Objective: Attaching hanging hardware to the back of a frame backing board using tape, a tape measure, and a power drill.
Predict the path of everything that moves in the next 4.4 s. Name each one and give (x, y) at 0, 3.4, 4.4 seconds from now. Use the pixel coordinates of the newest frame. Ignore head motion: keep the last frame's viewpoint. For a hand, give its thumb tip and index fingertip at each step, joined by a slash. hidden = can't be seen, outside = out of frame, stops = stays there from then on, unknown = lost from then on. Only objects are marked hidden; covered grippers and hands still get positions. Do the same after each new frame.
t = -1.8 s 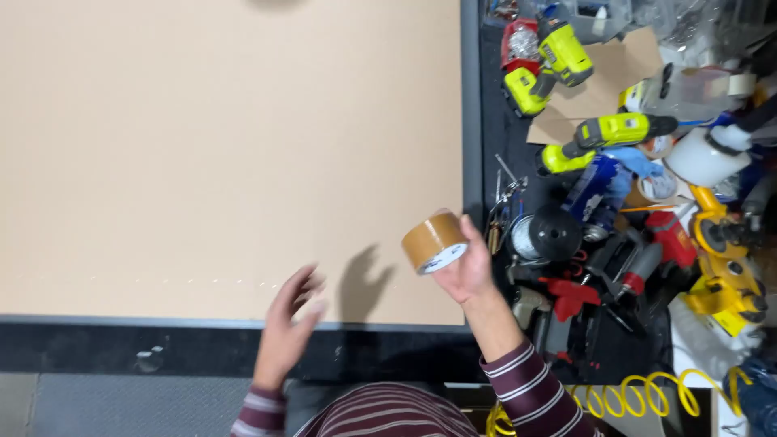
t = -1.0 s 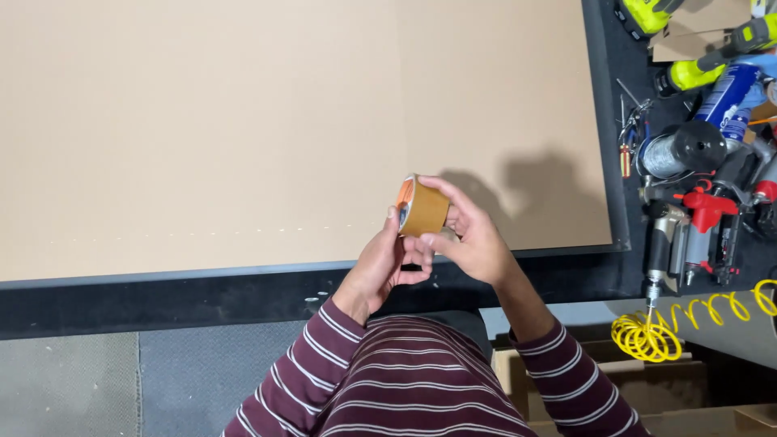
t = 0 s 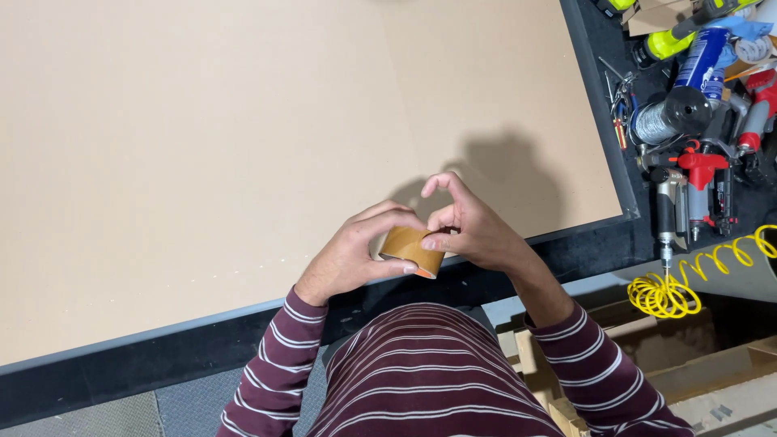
brown packing tape roll: (412, 251) hidden (457, 281)
left hand: (423, 274)/(429, 228) outside (362, 253)/(373, 238)
right hand: (425, 247)/(424, 195) (438, 203)/(448, 219) (451, 261)/(454, 283)

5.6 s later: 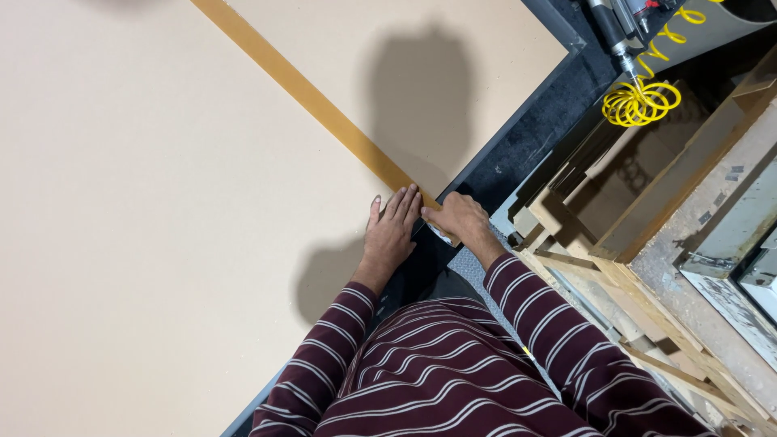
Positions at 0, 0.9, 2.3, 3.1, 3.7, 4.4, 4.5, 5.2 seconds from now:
brown packing tape roll: (444, 231) (452, 228) (449, 221) (451, 223) (456, 222) (459, 227) stops
small razor blade: hidden hidden hidden (566, 28) hidden hidden hidden (443, 200)
left hand: (414, 246)/(419, 194) (438, 214)/(418, 184) (434, 268)/(425, 257) (432, 208)/(427, 220) (434, 207)/(427, 216) (436, 212)/(434, 218) (435, 212)/(434, 218) (433, 221)/(432, 220)
right hand: (425, 208)/(445, 221) (451, 208)/(461, 208) (582, 29)/(566, 2) (567, 29)/(560, 22) (429, 213)/(423, 214) (430, 208)/(428, 213) (433, 205)/(430, 210) (447, 195)/(438, 197)

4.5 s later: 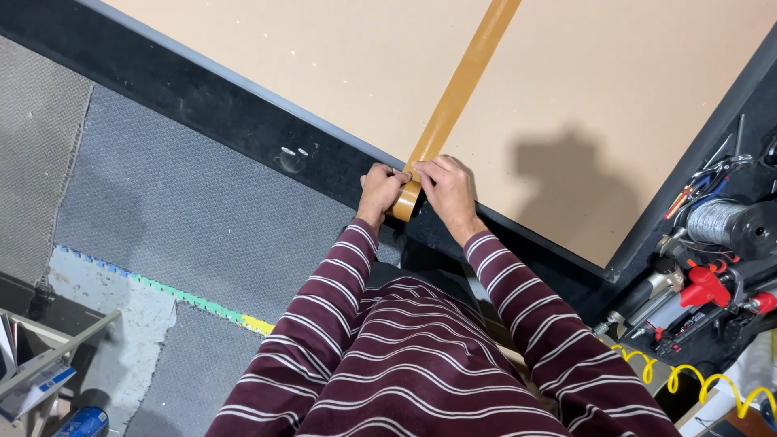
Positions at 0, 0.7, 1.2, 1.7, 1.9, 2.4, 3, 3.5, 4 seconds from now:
brown packing tape roll: (407, 202) (409, 202) (421, 214) (540, 273) (553, 284) (643, 301) outside outside outside
small razor blade: hidden (429, 177) (439, 236) hidden hidden hidden hidden hidden hidden
left hand: (410, 179)/(402, 183) (399, 178)/(400, 179) (407, 180)/(399, 168) (488, 124)/(480, 76) (499, 97)/(493, 46) (502, 96)/(496, 41) (457, 189)/(437, 149) (419, 151)/(399, 125) (454, 179)/(448, 166)
right hand: (419, 169)/(414, 168) (435, 180)/(430, 170) (419, 228)/(418, 233) (532, 277)/(526, 292) (547, 291)/(539, 296) (630, 308)/(623, 322) outside outside outside

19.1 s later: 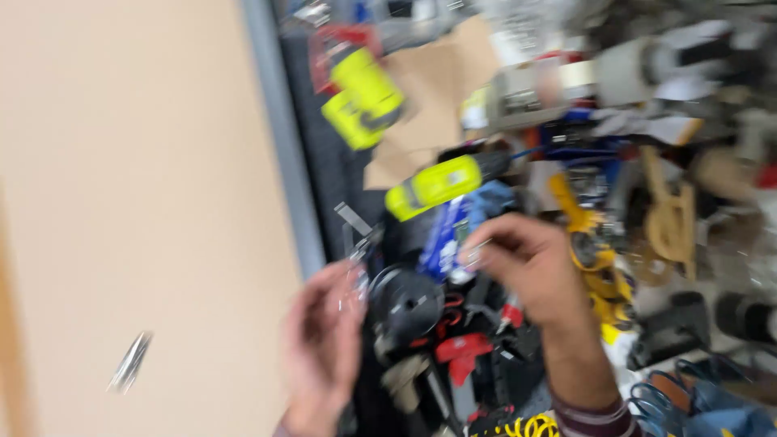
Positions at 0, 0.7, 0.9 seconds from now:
handful of screws and metal hooks: (353, 286) (151, 392) (151, 389)
metal D-ring strap hanger: (469, 257) (135, 366) (148, 346)
left hand: (299, 303)/(328, 279) (119, 344)/(153, 299) (120, 338)/(152, 296)
right hand: (477, 250)/(472, 250) outside/(102, 413) (142, 424)/(125, 413)

